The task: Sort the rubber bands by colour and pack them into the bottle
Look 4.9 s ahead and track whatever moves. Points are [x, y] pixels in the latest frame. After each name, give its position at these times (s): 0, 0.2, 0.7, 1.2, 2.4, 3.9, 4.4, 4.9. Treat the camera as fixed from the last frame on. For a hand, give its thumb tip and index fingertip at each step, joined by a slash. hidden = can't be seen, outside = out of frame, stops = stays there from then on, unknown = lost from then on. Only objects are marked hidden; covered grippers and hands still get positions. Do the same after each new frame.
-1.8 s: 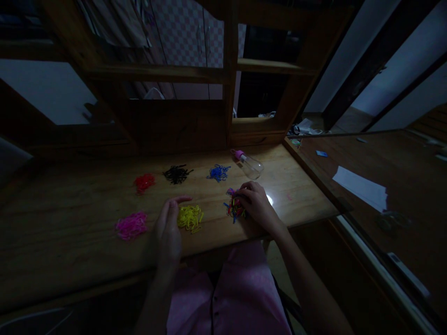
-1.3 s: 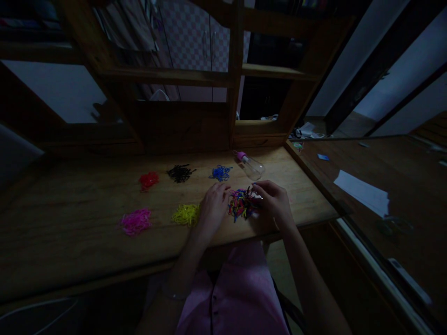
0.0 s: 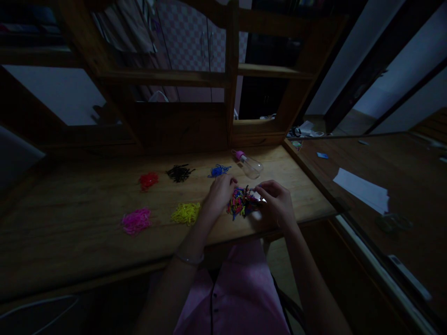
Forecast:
small bunch of blue rubber bands: hidden hidden hidden [229, 190] [207, 241] [199, 235] [217, 226] [224, 217]
left hand: [235, 185]/[238, 184] [237, 187]/[238, 188] [236, 184]/[236, 184] [228, 186]/[231, 184] [203, 241]/[201, 227] [195, 232]/[196, 223] [215, 220]/[222, 206] [225, 211]/[231, 197]
right hand: [258, 188]/[259, 188] [261, 188]/[261, 189] [264, 189]/[264, 189] [259, 190]/[256, 190] [229, 199]/[224, 199] [251, 213]/[250, 211] [257, 211]/[256, 212] [256, 206]/[257, 208]

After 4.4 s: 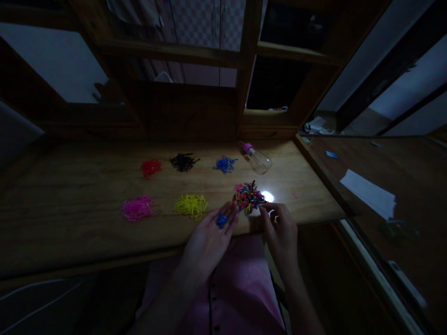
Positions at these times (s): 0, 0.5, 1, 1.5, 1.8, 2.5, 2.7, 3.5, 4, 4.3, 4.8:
small bunch of blue rubber bands: [221, 221] [229, 212] [238, 211] [215, 159] hidden hidden hidden hidden hidden hidden hidden
left hand: [219, 214]/[227, 201] [230, 206]/[237, 192] [238, 204]/[243, 197] [215, 151]/[220, 149] [223, 152]/[229, 149] [247, 182]/[252, 185] [246, 182]/[249, 183] [249, 183]/[250, 186] [243, 187]/[247, 190] [250, 178]/[249, 180] [233, 206]/[236, 197]
right hand: [264, 209]/[263, 209] [264, 203]/[264, 205] [251, 217]/[245, 210] [275, 218]/[268, 214] [284, 213]/[278, 212] [290, 213]/[282, 211] [288, 213]/[280, 210] [288, 213]/[281, 213] [276, 208]/[271, 205] [258, 205]/[251, 198] [259, 196]/[254, 195]

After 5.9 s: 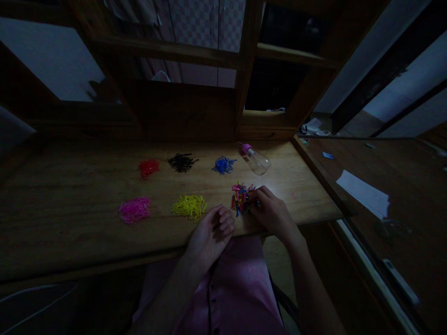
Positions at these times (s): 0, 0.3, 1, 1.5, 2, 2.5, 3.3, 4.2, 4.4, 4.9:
small bunch of black rubber bands: [216, 229] [216, 227] [216, 224] [214, 222] [214, 222] [229, 211] [230, 215] hidden hidden hidden
left hand: [224, 208]/[218, 216] [224, 208]/[219, 215] [224, 209]/[217, 216] [223, 209]/[217, 215] [223, 209]/[217, 216] [235, 198]/[241, 191] [235, 200]/[241, 191] [152, 137]/[180, 138] [156, 133]/[183, 136] [245, 190]/[249, 190]
right hand: [256, 204]/[251, 201] [259, 203]/[257, 199] [261, 199]/[255, 194] [244, 206]/[236, 203] [246, 195]/[246, 190] [244, 213]/[237, 202] [245, 210]/[233, 198] [270, 211]/[268, 196] [282, 206]/[280, 193] [286, 195]/[282, 191]

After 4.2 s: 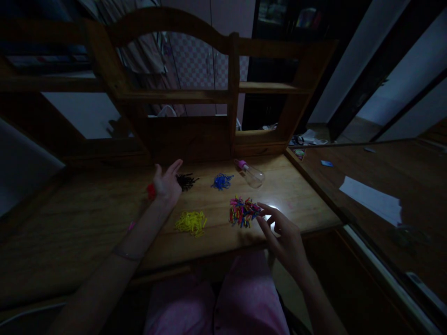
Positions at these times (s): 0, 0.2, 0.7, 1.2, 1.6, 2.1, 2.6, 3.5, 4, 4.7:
left hand: [158, 163]/[182, 162] [162, 160]/[184, 159] [240, 203]/[244, 203] [244, 208]/[245, 210] [240, 200]/[240, 202] [239, 202]/[240, 197] [237, 204]/[241, 205] [239, 203]/[243, 202] [220, 207]/[221, 207] [226, 225]/[226, 226]
right hand: [262, 220]/[259, 206] [273, 215]/[271, 203] [279, 205]/[276, 201] [279, 208]/[275, 204] [279, 208]/[274, 206] [278, 208]/[274, 206] [258, 208]/[253, 206] [264, 201]/[265, 201] [266, 205]/[266, 203] [257, 206]/[257, 207]

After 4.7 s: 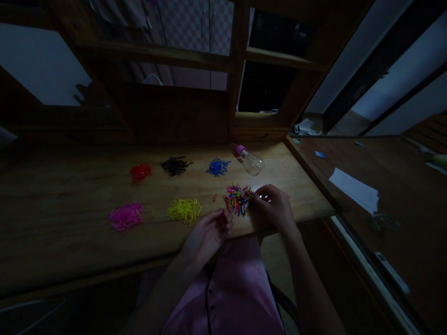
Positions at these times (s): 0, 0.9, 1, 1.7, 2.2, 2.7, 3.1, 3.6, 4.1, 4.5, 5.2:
small bunch of pink rubber bands: hidden [230, 214] [234, 213] [183, 209] hidden hidden hidden hidden hidden hidden hidden
left hand: [223, 214]/[224, 216] [227, 205]/[237, 195] [229, 206]/[238, 195] [179, 209]/[182, 191] [104, 198]/[122, 191] [100, 206]/[97, 197] [100, 211]/[96, 199] [214, 198]/[212, 196] [167, 177]/[166, 181] [212, 195]/[213, 194] [228, 198]/[228, 198]
right hand: [256, 195]/[256, 196] [244, 205]/[244, 201] [242, 208]/[240, 204] [254, 200]/[249, 197] [234, 208]/[230, 200] [162, 176]/[163, 174] [162, 145]/[156, 144] [248, 190]/[240, 187] [263, 196]/[257, 191] [248, 204]/[241, 197] [261, 200]/[254, 194]

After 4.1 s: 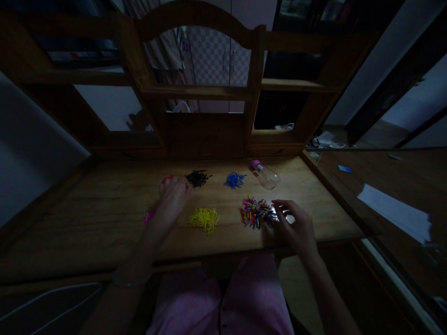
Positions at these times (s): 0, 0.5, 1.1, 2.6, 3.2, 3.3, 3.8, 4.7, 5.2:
pinch of pink rubber bands: hidden hidden hidden hidden [240, 197] [239, 196] [186, 196] hidden hidden
left hand: [191, 188]/[190, 191] [230, 205]/[230, 205] [244, 210]/[244, 210] [247, 202]/[246, 201] [243, 199]/[242, 196] [242, 199]/[242, 197] [189, 200]/[188, 201] [214, 202]/[215, 205] [187, 202]/[190, 203]
right hand: [278, 210]/[272, 204] [263, 217]/[256, 209] [276, 214]/[269, 208] [291, 213]/[287, 211] [289, 215]/[285, 214] [289, 215]/[285, 214] [291, 216]/[289, 214] [290, 214]/[289, 212] [288, 214]/[285, 212]

